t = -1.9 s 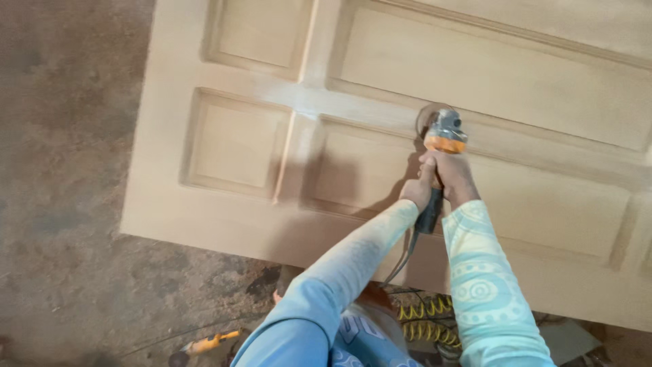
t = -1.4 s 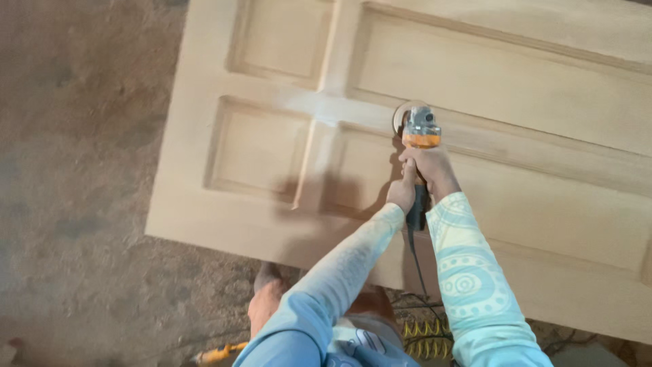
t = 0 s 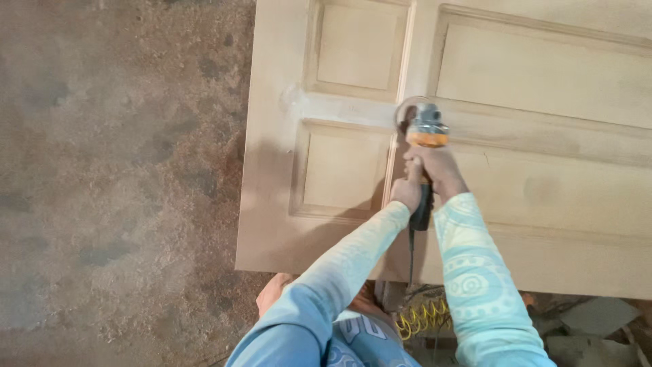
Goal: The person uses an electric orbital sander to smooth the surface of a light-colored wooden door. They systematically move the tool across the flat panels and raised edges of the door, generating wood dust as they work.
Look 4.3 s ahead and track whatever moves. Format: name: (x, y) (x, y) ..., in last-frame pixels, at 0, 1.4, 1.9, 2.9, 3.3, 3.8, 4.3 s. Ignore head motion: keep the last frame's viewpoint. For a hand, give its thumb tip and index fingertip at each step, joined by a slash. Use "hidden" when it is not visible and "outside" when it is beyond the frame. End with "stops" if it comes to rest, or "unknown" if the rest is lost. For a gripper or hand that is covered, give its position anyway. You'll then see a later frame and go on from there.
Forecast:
orange and black corded sander: (426, 150) (325, 140) (376, 154) (366, 136) (324, 132) (364, 149) (414, 149)
left hand: (413, 157)/(423, 185) (318, 153)/(340, 174) (368, 165)/(384, 188) (360, 140)/(370, 169) (314, 147)/(340, 172) (356, 162)/(380, 186) (406, 158)/(400, 185)
right hand: (407, 152)/(409, 148) (305, 146)/(308, 142) (360, 160)/(362, 156) (345, 137)/(350, 131) (303, 138)/(306, 134) (348, 155)/(351, 149) (393, 146)/(396, 142)

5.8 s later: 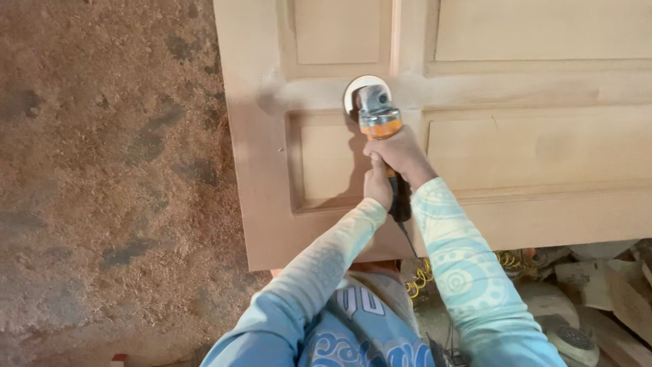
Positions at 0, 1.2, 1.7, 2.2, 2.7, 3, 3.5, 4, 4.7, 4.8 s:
orange and black corded sander: (384, 138) (515, 154) (486, 319) (460, 354) (433, 348) (411, 356) outside outside (174, 266) (164, 262)
left hand: (374, 155)/(398, 173) (506, 163)/(471, 184) (433, 354)/(423, 340) outside/(394, 362) (304, 339)/(297, 334) (288, 353)/(282, 347) outside outside (11, 265)/(16, 262) outside/(8, 244)
right hand: (366, 147)/(369, 140) (500, 148)/(500, 147) (480, 312)/(483, 301) (461, 353)/(460, 341) outside outside outside outside (78, 335)/(92, 308) (67, 319)/(84, 292)

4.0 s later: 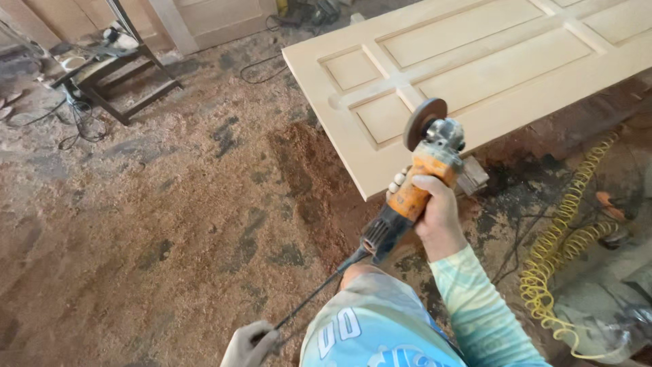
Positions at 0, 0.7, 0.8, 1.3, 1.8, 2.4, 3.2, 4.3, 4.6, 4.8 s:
orange and black corded sander: (422, 183) (331, 145) (327, 137) (343, 142) (390, 125) (381, 100) (436, 150) (392, 107) (399, 119) (409, 132)
left hand: (273, 335)/(275, 342) (215, 244)/(214, 250) (215, 223)/(215, 227) (237, 150)/(233, 157) (366, 131)/(364, 144) (368, 105)/(376, 119) (426, 149)/(418, 166) (381, 111)/(381, 132) (387, 121)/(390, 141) (398, 130)/(392, 151)
right hand: (417, 181)/(411, 172) (312, 124)/(312, 123) (307, 117)/(308, 115) (328, 121)/(339, 117) (386, 112)/(390, 115) (379, 85)/(382, 90) (431, 135)/(436, 136) (390, 89)/(393, 94) (396, 102)/(400, 109) (404, 118)/(407, 124)

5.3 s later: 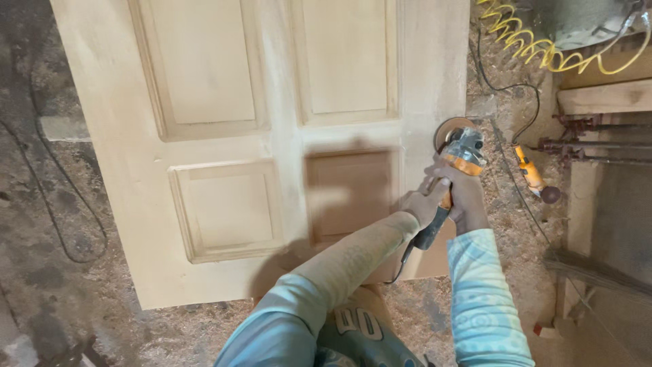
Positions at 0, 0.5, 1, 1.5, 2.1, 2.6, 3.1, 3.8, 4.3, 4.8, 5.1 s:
orange and black corded sander: (455, 176) (400, 169) (344, 180) (445, 180) (350, 171) (454, 167) (351, 163) (189, 181) (242, 187) (313, 179) (286, 179)
left hand: (441, 184)/(430, 195) (391, 180)/(394, 207) (337, 198)/(359, 195) (435, 188)/(425, 192) (342, 188)/(367, 190) (444, 177)/(433, 185) (344, 175)/(357, 196) (195, 196)/(229, 212) (241, 201)/(267, 208) (309, 191)/(319, 210) (283, 191)/(297, 210)
right hand: (436, 169)/(434, 157) (380, 169)/(378, 157) (329, 189)/(335, 177) (426, 175)/(426, 165) (336, 181)/(342, 173) (436, 166)/(434, 156) (328, 168)/(328, 156) (150, 195)/(152, 184) (208, 199)/(211, 184) (283, 183)/(284, 176) (255, 183)/(260, 176)

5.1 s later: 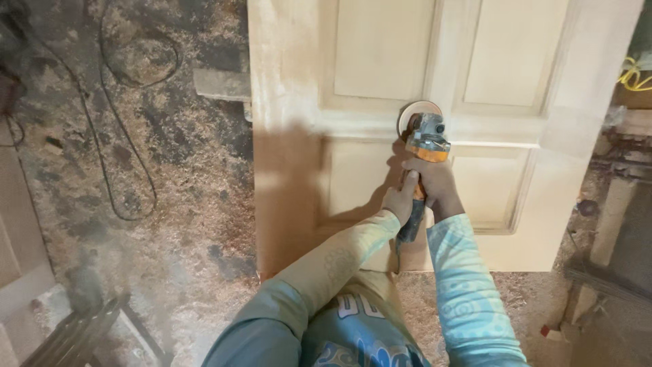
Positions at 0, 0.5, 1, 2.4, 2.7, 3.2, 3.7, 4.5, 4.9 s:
orange and black corded sander: (426, 164) (375, 157) (324, 163) (381, 158) (344, 154) (402, 163) (448, 165) (339, 151) (352, 156)
left hand: (416, 175)/(410, 195) (363, 168)/(377, 193) (316, 183)/(339, 176) (368, 168)/(375, 189) (336, 167)/(347, 184) (392, 177)/(408, 193) (438, 172)/(421, 191) (333, 162)/(347, 184) (348, 170)/(363, 183)
right hand: (407, 164)/(410, 158) (353, 159)/(356, 152) (312, 174)/(315, 164) (358, 161)/(361, 157) (320, 163)/(321, 152) (386, 172)/(387, 161) (430, 161)/(428, 156) (313, 158)/(314, 147) (332, 169)/(333, 156)

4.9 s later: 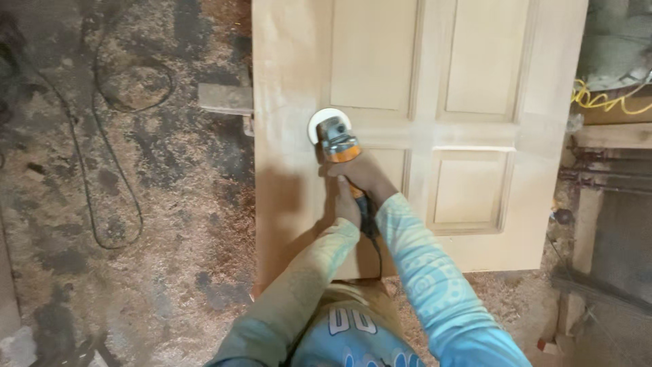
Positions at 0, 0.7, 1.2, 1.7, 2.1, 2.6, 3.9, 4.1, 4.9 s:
orange and black corded sander: (346, 163) (454, 131) (414, 71) (413, 81) (410, 94) (410, 90) (455, 156) (451, 176) (318, 161)
left hand: (343, 177)/(357, 191) (454, 148)/(453, 158) (424, 89)/(432, 89) (422, 98)/(427, 96) (421, 108)/(434, 108) (424, 110)/(431, 113) (456, 174)/(447, 192) (452, 191)/(443, 215) (312, 177)/(327, 187)
right hand: (330, 173)/(330, 162) (436, 140)/(436, 127) (407, 88)/(398, 72) (404, 97)/(390, 85) (401, 107)/(391, 94) (400, 109)/(386, 100) (441, 161)/(436, 148) (441, 177)/(436, 164) (301, 170)/(302, 159)

